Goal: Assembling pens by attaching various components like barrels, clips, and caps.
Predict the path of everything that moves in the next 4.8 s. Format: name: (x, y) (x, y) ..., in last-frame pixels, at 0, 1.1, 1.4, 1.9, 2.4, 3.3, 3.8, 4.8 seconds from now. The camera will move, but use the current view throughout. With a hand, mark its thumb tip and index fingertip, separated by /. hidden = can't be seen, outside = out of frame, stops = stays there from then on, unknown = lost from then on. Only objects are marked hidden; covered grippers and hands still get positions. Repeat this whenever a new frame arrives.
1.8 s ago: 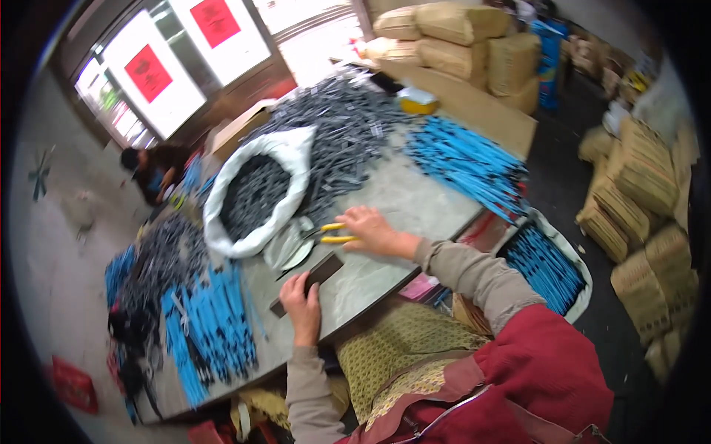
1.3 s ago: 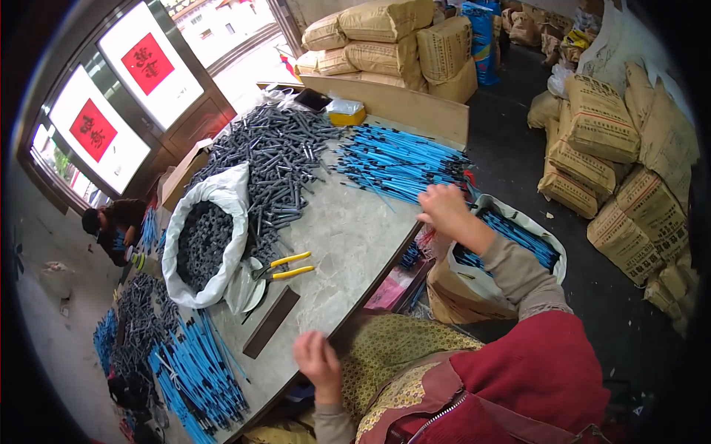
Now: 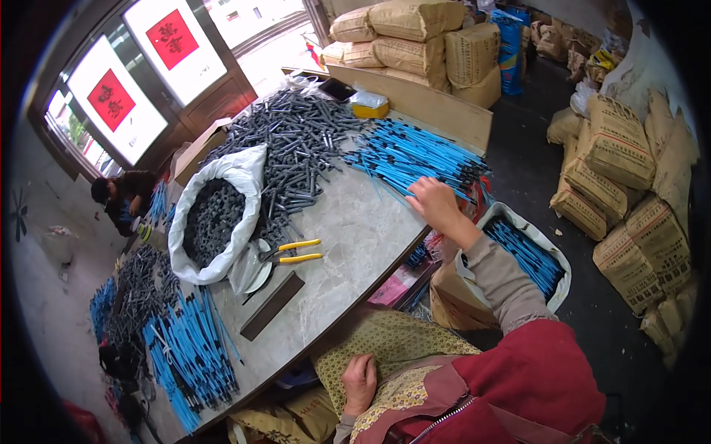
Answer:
bunch of blue ribs with black joints: hidden hidden hidden (397, 183) (368, 211) (323, 323) (331, 354) (320, 371)
left hand: (369, 361)/(369, 355) (374, 366)/(373, 361) (377, 366)/(377, 361) (376, 367)/(375, 361) (358, 353)/(356, 349) (300, 327)/(287, 324) (294, 343)/(286, 341) (283, 362)/(291, 356)
right hand: (408, 198)/(412, 193) (384, 183)/(393, 175) (395, 186)/(402, 176) (393, 181)/(396, 173) (370, 215)/(376, 212) (351, 330)/(349, 322) (368, 339)/(358, 332) (428, 193)/(430, 190)

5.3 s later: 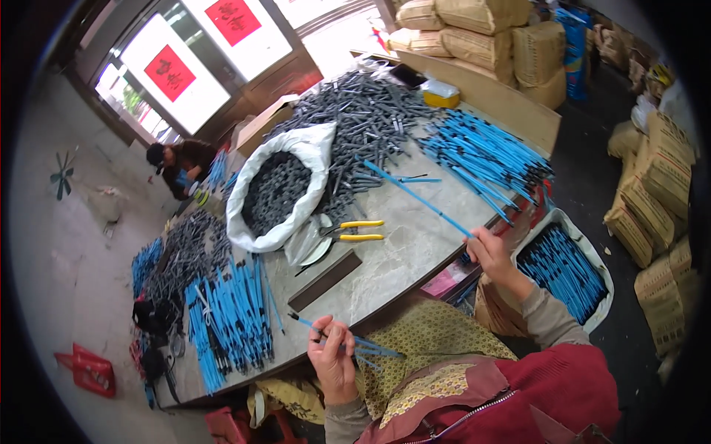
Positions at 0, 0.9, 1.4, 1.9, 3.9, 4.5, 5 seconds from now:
bunch of blue ribs with black joints: (347, 339) (328, 327) (338, 331) (355, 349) (371, 340) (372, 340) (390, 305)
blue rib with black joints: (428, 205) (342, 321) hidden hidden hidden hidden hidden
left hand: (333, 327)/(327, 318) (314, 319)/(296, 316) (322, 322)/(312, 313) (313, 334)/(324, 334) (346, 319)/(346, 315) (353, 317)/(349, 311) (390, 273)/(384, 267)
right hand: (470, 239)/(467, 243) (421, 329)/(422, 321) (406, 344)/(407, 342) (468, 242)/(473, 242) (476, 165)/(479, 163) (467, 151)/(469, 148) (460, 165)/(463, 160)

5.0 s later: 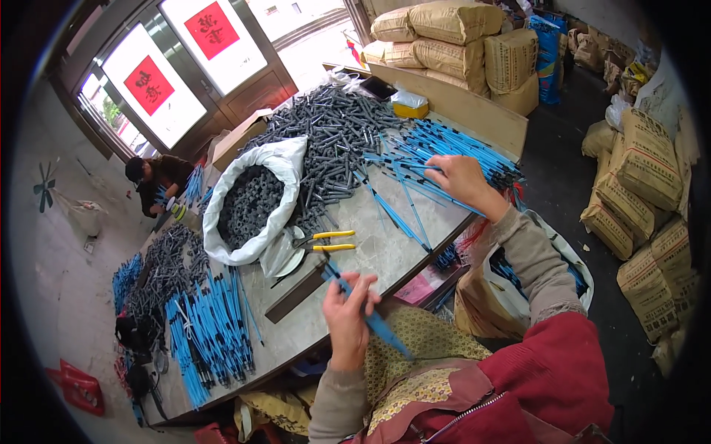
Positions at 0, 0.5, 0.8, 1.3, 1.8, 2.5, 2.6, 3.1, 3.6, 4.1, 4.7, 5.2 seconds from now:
bunch of blue ribs with black joints: (364, 311) (412, 246) (400, 251) (404, 243) (415, 246) (405, 224) (406, 223) (407, 230) (403, 234) (394, 241) (384, 257) (397, 236)
blue rib with black joints: hidden hidden hidden hidden hidden hidden hidden (414, 143) (411, 147) (420, 144) (407, 158) (410, 182)
left hand: (363, 280)/(356, 274) (412, 203)/(400, 205) (391, 205)/(380, 208) (389, 203)/(385, 202) (421, 203)/(417, 203) (407, 179)/(405, 179) (407, 179)/(405, 179) (413, 181)/(412, 184) (409, 182)/(408, 187) (393, 186)/(390, 194) (377, 199)/(376, 200) (391, 184)/(379, 179)
right hand: (429, 173)/(432, 167) (424, 188)/(425, 178) (429, 188)/(425, 176) (422, 180)/(416, 163) (434, 156)/(441, 139) (433, 151)/(434, 132) (422, 156)/(421, 138) (418, 151)/(423, 149) (404, 158)/(415, 159) (417, 145)/(429, 148) (413, 154)/(415, 154) (420, 185)/(418, 181)

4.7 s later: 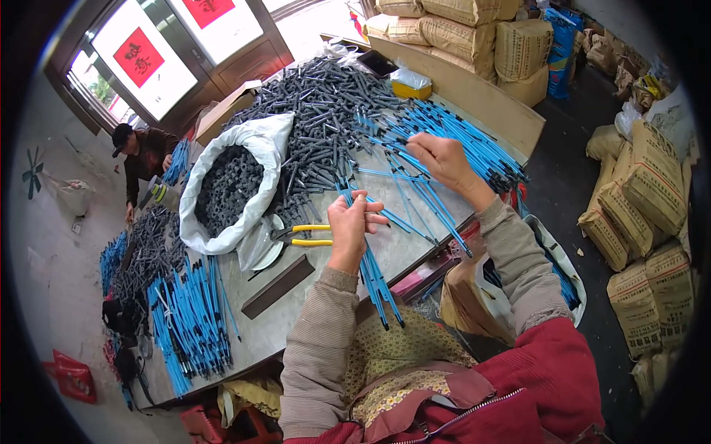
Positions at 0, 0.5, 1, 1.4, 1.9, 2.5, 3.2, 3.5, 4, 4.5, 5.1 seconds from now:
bunch of blue ribs with black joints: (369, 258) (383, 242) (396, 238) (384, 236) (397, 254) (394, 279) (363, 325) (345, 352) (335, 365) (313, 357) (303, 344)
blue rib with black joints: (402, 150) (403, 180) (423, 182) (406, 193) (418, 209) (423, 261) hidden hidden hidden hidden hidden
blue rib with black joints: hidden hidden hidden hidden hidden (401, 249) (380, 280) (364, 291) (342, 240) (415, 225) (357, 310)
left hand: (365, 193)/(364, 193) (381, 182)/(368, 174) (403, 181)/(400, 179) (370, 190)/(372, 190) (382, 211)/(384, 210) (368, 236)/(376, 235) (316, 291)/(325, 288) (291, 329)/(300, 329) (299, 345)/(309, 353) (272, 336)/(284, 338) (262, 316)/(272, 317)
right hand: (410, 146)/(412, 146) (416, 184)/(413, 178) (444, 170)/(436, 175) (455, 177)/(453, 179) (484, 233)/(474, 211) (478, 294)/(474, 289) (396, 268)/(388, 287) (378, 283)/(367, 295) (337, 212)/(329, 210) (408, 195)/(398, 201) (361, 321)/(350, 320)

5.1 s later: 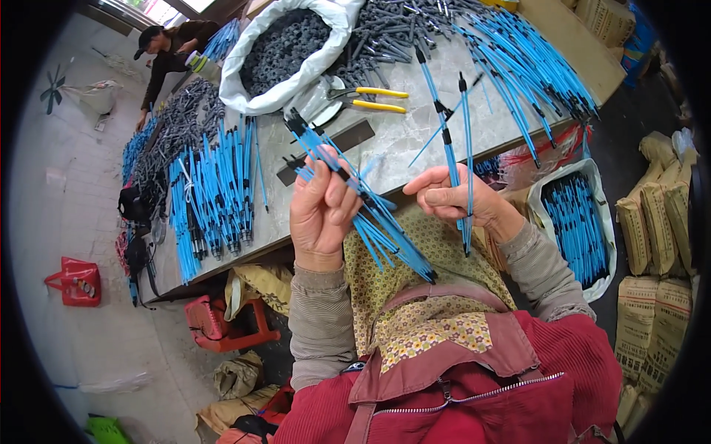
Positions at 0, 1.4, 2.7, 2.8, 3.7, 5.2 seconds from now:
bunch of blue ribs with black joints: (358, 202) (306, 180) (329, 176) (335, 175) (358, 170) (362, 207)
blue rib with black joints: (450, 155) (449, 127) (405, 189) (410, 168) (412, 165) hidden
left hand: (312, 159)/(326, 159) (291, 139)/(291, 125) (314, 137)/(299, 133) (315, 136)/(307, 131) (389, 156)/(363, 134) (320, 174)/(333, 182)
right hand: (424, 194)/(408, 194) (429, 170)/(419, 173) (415, 200)/(407, 180) (417, 198)/(410, 177) (420, 176)/(407, 189) (486, 62)/(496, 59)

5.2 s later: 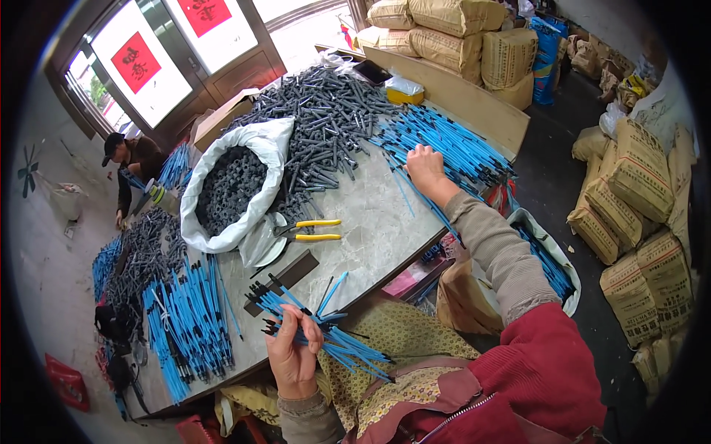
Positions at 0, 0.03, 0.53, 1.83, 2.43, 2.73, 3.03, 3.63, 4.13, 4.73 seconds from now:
bunch of blue ribs with black joints: (320, 331) (322, 331) hidden (314, 324) (299, 312) (310, 311) (313, 327) (319, 331) (315, 331) (302, 324)
blue rib with black joints: (420, 186) (422, 186) (421, 207) (377, 172) (328, 300) hidden hidden hidden hidden hidden
blue rib with black joints: hidden hidden hidden hidden hidden hidden hidden (405, 150) (407, 144) (352, 247)
right hand: (405, 164)/(414, 158) (407, 164)/(415, 158) (416, 209)/(425, 202) (398, 174)/(389, 190) (353, 304)/(348, 307) (358, 310)/(354, 308) (380, 220)/(385, 219) (406, 146)/(411, 151) (406, 124)/(400, 143) (371, 247)/(366, 262)

